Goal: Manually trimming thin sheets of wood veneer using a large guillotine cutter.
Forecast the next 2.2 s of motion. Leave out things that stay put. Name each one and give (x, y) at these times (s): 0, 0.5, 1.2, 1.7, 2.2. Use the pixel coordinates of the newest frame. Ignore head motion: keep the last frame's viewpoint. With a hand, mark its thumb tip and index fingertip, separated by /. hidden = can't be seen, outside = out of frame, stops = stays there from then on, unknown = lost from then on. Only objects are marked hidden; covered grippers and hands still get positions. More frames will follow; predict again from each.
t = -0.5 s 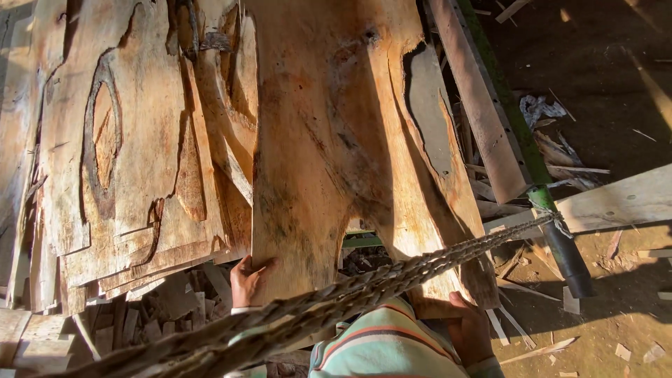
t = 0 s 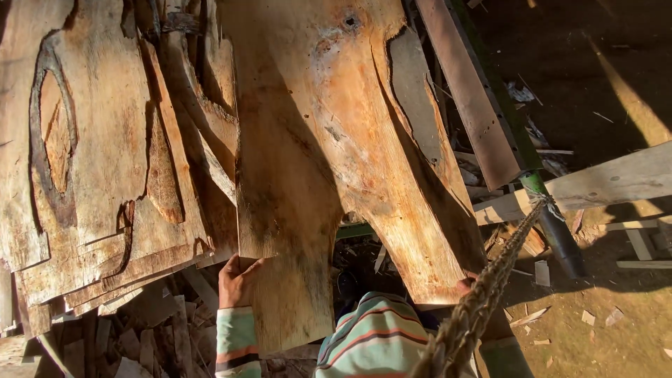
forked wood veneer sheet: (326, 142) (360, 164) (367, 154) (365, 125) (363, 121)
green guillotine blade arm with black handle: (502, 121) (502, 121) (535, 104) (524, 93) (483, 108)
left hand: (259, 267)/(254, 259) (295, 292)/(286, 267) (283, 248)/(282, 235) (300, 219)/(296, 217) (307, 212)/(301, 210)
right hand: (460, 304)/(457, 288) (562, 238)/(539, 242) (573, 230)/(563, 223) (566, 218)/(561, 215) (513, 229)/(516, 223)

